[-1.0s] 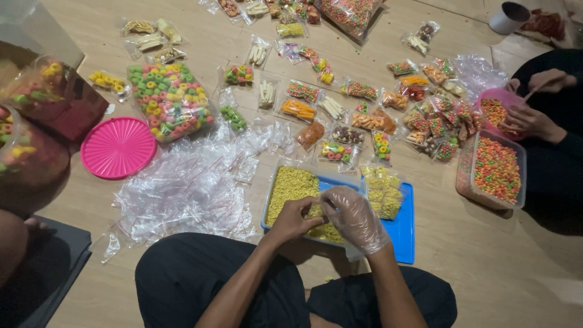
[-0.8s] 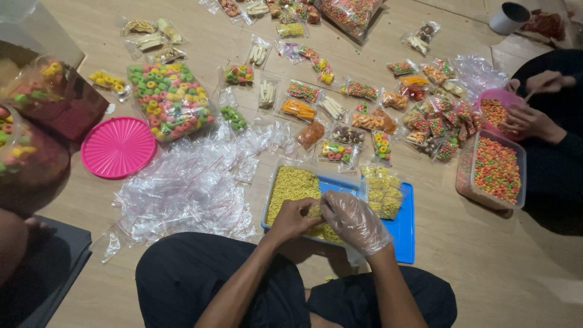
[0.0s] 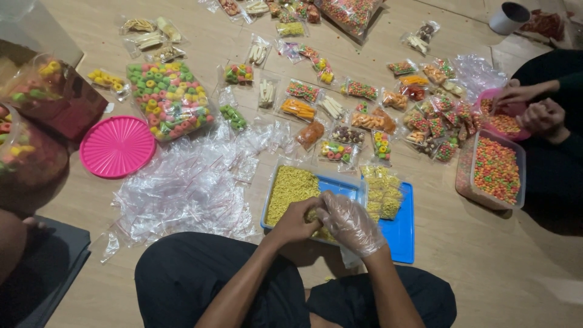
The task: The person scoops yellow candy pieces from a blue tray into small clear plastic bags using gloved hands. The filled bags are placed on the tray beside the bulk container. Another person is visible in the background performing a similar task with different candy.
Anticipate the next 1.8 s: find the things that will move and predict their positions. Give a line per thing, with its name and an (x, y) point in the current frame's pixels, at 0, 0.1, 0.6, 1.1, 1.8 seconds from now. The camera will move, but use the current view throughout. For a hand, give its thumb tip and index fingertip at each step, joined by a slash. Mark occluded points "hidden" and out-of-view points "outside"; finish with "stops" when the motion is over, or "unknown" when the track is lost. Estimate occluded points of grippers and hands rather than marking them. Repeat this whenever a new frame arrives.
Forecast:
small clear plastic bag with yellow candy: (314, 215) (313, 214) (313, 213) (312, 204) (310, 202)
left hand: (325, 220)/(329, 208) (326, 221)/(329, 205) (325, 218)/(325, 198) (322, 206)/(319, 192) (321, 202)/(315, 190)
right hand: (320, 213)/(324, 207) (320, 214)/(323, 210) (320, 202)/(325, 204) (335, 191)/(331, 186) (319, 208)/(316, 205)

